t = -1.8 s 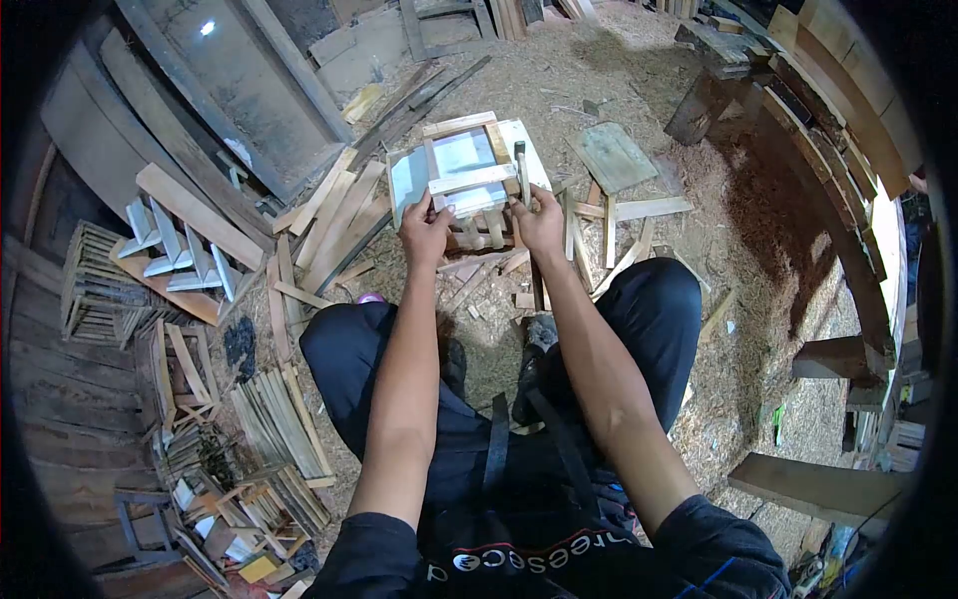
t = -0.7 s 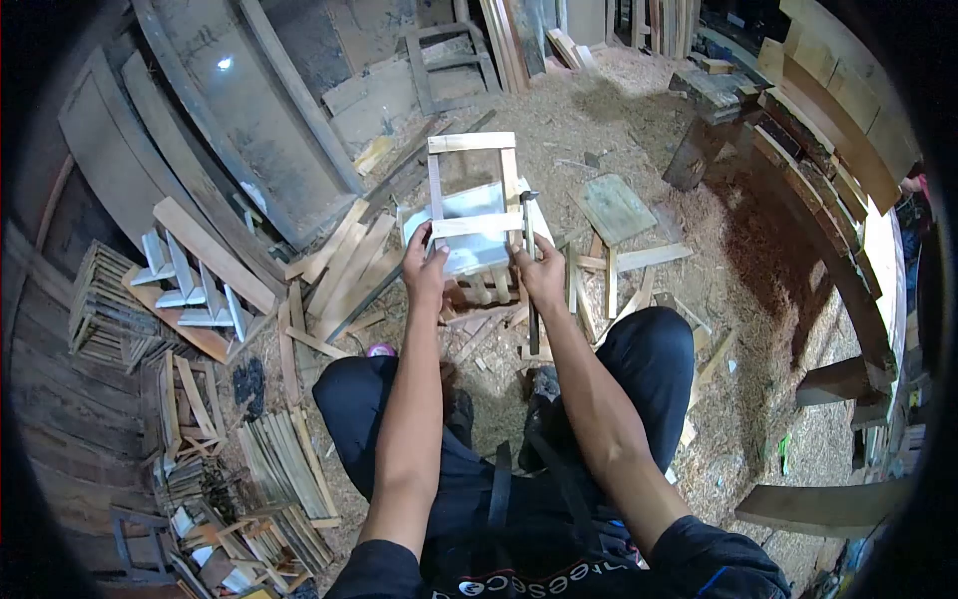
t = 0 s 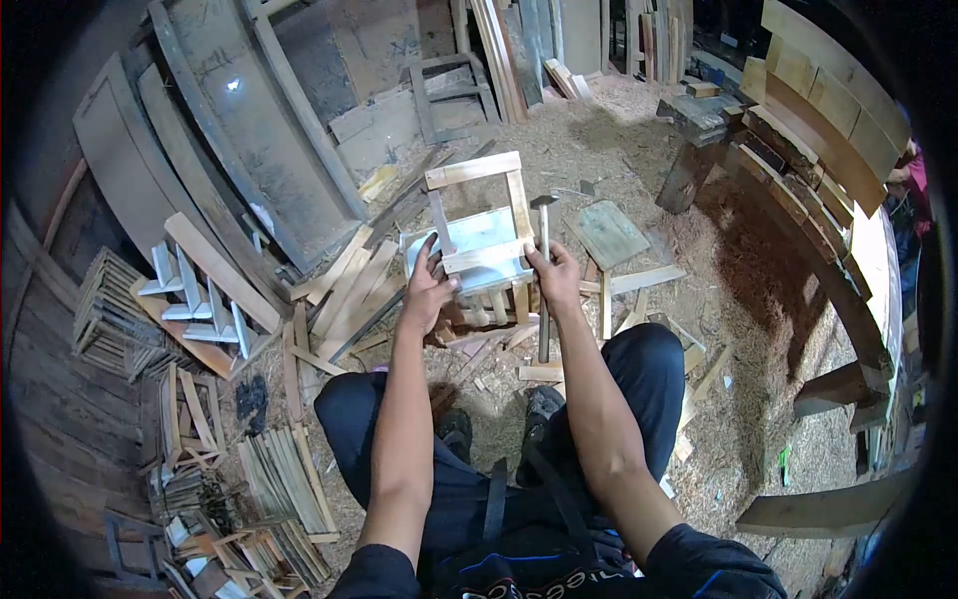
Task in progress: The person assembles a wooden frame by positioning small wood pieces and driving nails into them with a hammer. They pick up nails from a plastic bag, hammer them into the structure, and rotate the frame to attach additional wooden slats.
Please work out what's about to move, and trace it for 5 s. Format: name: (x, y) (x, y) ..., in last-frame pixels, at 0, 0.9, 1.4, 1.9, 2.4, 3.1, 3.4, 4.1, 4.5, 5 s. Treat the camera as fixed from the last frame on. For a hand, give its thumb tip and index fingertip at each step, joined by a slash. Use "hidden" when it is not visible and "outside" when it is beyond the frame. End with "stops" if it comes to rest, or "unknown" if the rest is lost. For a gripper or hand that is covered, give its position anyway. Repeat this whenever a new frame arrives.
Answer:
hammer with wooden handle: (545, 258) (524, 270) (526, 283) (529, 277) (522, 262) (525, 269) (525, 273) (527, 276) (538, 281) (538, 286)
rectangular wooden frame with two crossbars: (481, 219) (465, 229) (469, 241) (469, 242) (467, 235) (468, 240) (467, 242) (467, 249) (479, 254) (480, 260)
left hand: (457, 282)/(435, 236) (413, 249)/(433, 237) (418, 249)/(438, 247) (428, 253)/(438, 255) (437, 260)/(438, 261) (437, 262)/(440, 258) (438, 267)/(439, 265) (438, 276)/(440, 273) (448, 277)/(449, 274) (453, 282)/(448, 279)
right hand: (526, 249)/(528, 247) (505, 261)/(509, 251) (511, 273)/(512, 263) (513, 270)/(516, 256) (503, 249)/(508, 245) (504, 254)/(506, 252) (504, 256)/(507, 256) (507, 263)/(511, 264) (516, 264)/(521, 262) (518, 268)/(521, 266)

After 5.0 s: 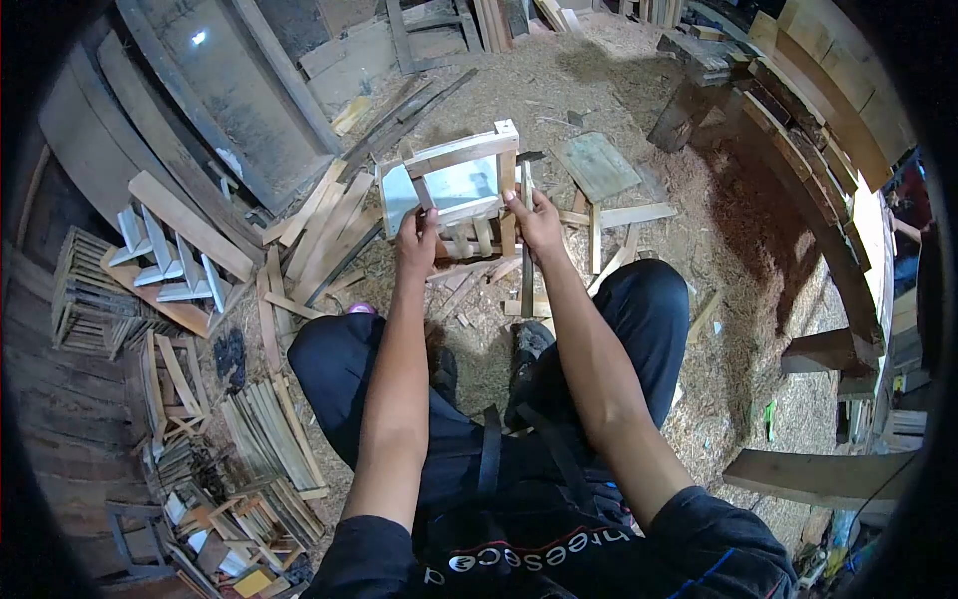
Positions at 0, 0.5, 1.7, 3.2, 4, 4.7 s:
hammer with wooden handle: (528, 214) (527, 211) (489, 208) (521, 194) stops
rectangular wooden frame with two crossbars: (464, 186) (462, 178) (436, 160) (458, 159) stops
left hand: (434, 210)/(429, 207) (430, 201)/(422, 196) (448, 166)/(449, 156) (436, 202)/(431, 199) (443, 208)/(431, 195) (435, 209)/(426, 191)
right hand: (506, 194)/(509, 192) (504, 192)/(511, 190) (454, 208)/(478, 203) (494, 183)/(509, 172) (495, 195)/(510, 179) (496, 193)/(507, 180)

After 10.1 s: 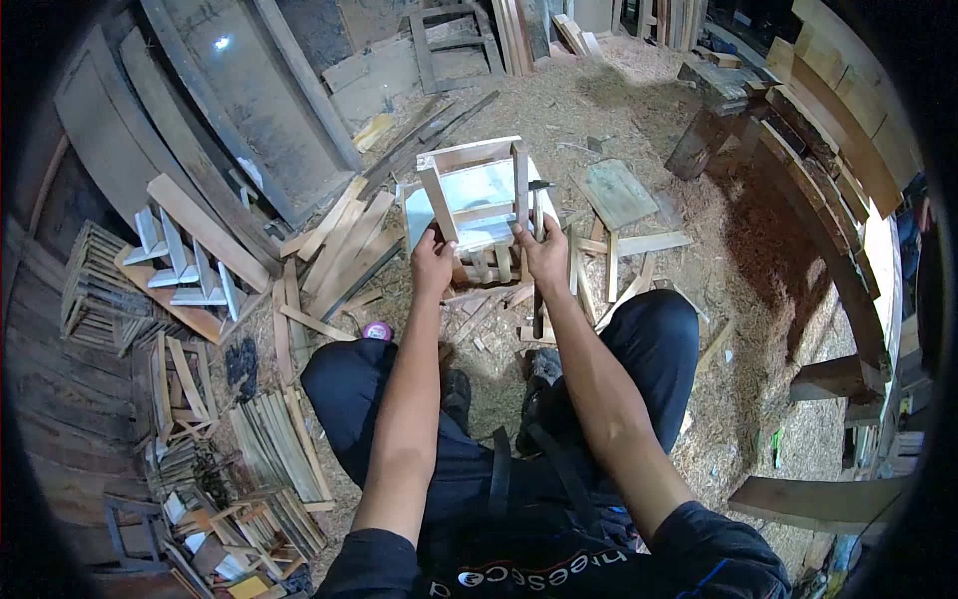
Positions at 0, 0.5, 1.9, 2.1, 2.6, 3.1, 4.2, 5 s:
hammer with wooden handle: (539, 240) (540, 240) (556, 286) (550, 244) (543, 214) (562, 228) (611, 314) (598, 332)
left hand: (453, 244)/(447, 228) (454, 243)/(446, 227) (462, 267)/(442, 256) (441, 221)/(426, 212) (456, 204)/(449, 202) (447, 211)/(437, 207) (573, 305)/(573, 297) (572, 289)/(568, 280)
right hand: (515, 228)/(527, 216) (516, 228)/(529, 214) (543, 282)/(555, 280) (533, 224)/(552, 218) (524, 201)/(541, 193) (546, 201)/(568, 200) (614, 301)/(626, 300) (623, 299)/(629, 291)

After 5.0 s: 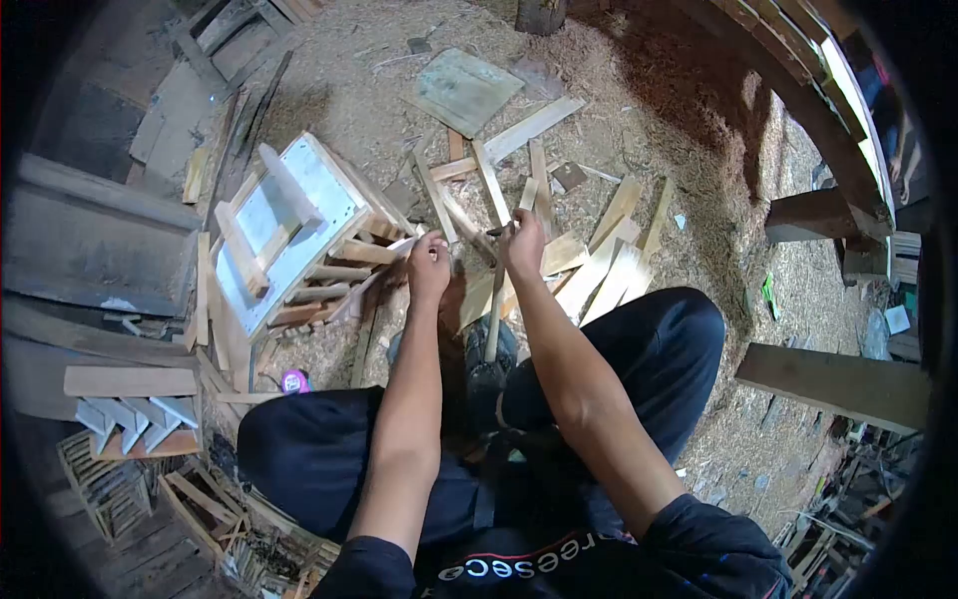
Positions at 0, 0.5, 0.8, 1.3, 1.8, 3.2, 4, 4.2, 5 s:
hammer with wooden handle: (498, 282) (488, 307) stops
H-shaped wooden frame with one crossbar: (460, 178) (455, 176) (481, 184) (378, 282) (250, 292) (253, 210) (244, 220) (244, 222) (252, 218)
left hand: (445, 244)/(437, 232) (450, 225)/(425, 210) (443, 175)/(442, 171) (237, 242)/(261, 229) (145, 312)/(177, 288) (249, 255)/(232, 244) (256, 291)/(237, 274) (257, 295)/(235, 277) (255, 273)/(246, 274)
right hand: (512, 228)/(516, 213) (499, 208)/(509, 199) (507, 148)/(528, 141) (403, 163)/(403, 177) (199, 218)/(215, 224) (281, 185)/(294, 192) (276, 234)/(284, 214) (279, 234)/(284, 216) (278, 232)/(290, 201)

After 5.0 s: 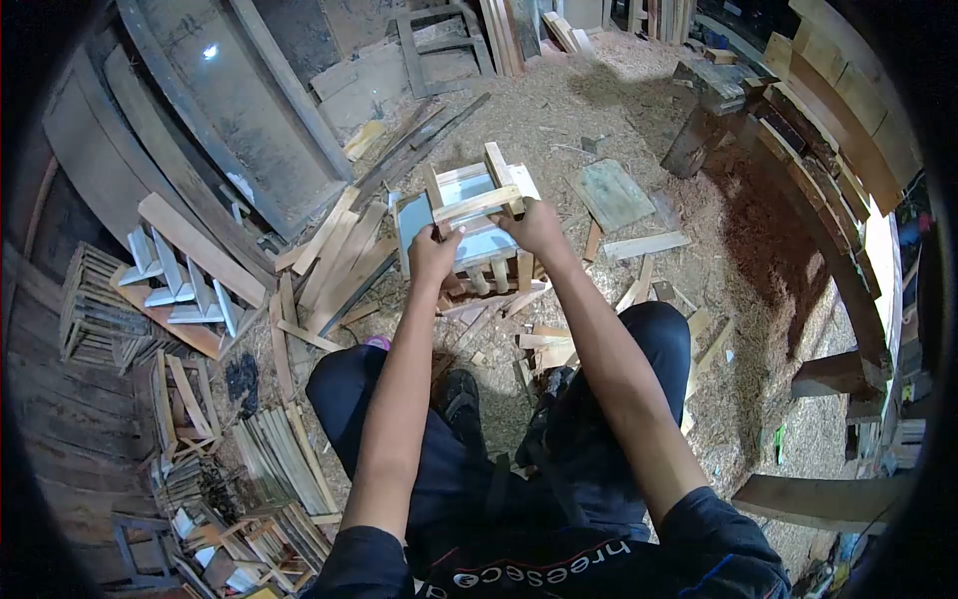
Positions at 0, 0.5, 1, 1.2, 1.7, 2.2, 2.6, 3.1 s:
rectangular wooden frame with two crossbars: (472, 201) (462, 176) (466, 191) (468, 198) (473, 206) (457, 203) (458, 206) (431, 209)
H-shaped wooden frame with one crossbar: (473, 195) (465, 191) (469, 197) (471, 198) (484, 179) (517, 202) (521, 181) (510, 182)
left hand: (461, 231)/(444, 228) (445, 237)/(437, 223) (451, 240)/(442, 229) (450, 235)/(441, 226) (460, 229)/(459, 218) (441, 224)/(432, 225) (442, 236)/(429, 239) (402, 231)/(394, 241)
right hand: (500, 214)/(515, 201) (504, 221)/(510, 202) (506, 224)/(513, 211) (505, 218)/(514, 213) (525, 202)/(531, 199) (558, 204)/(547, 217) (563, 203)/(537, 211) (555, 203)/(530, 207)

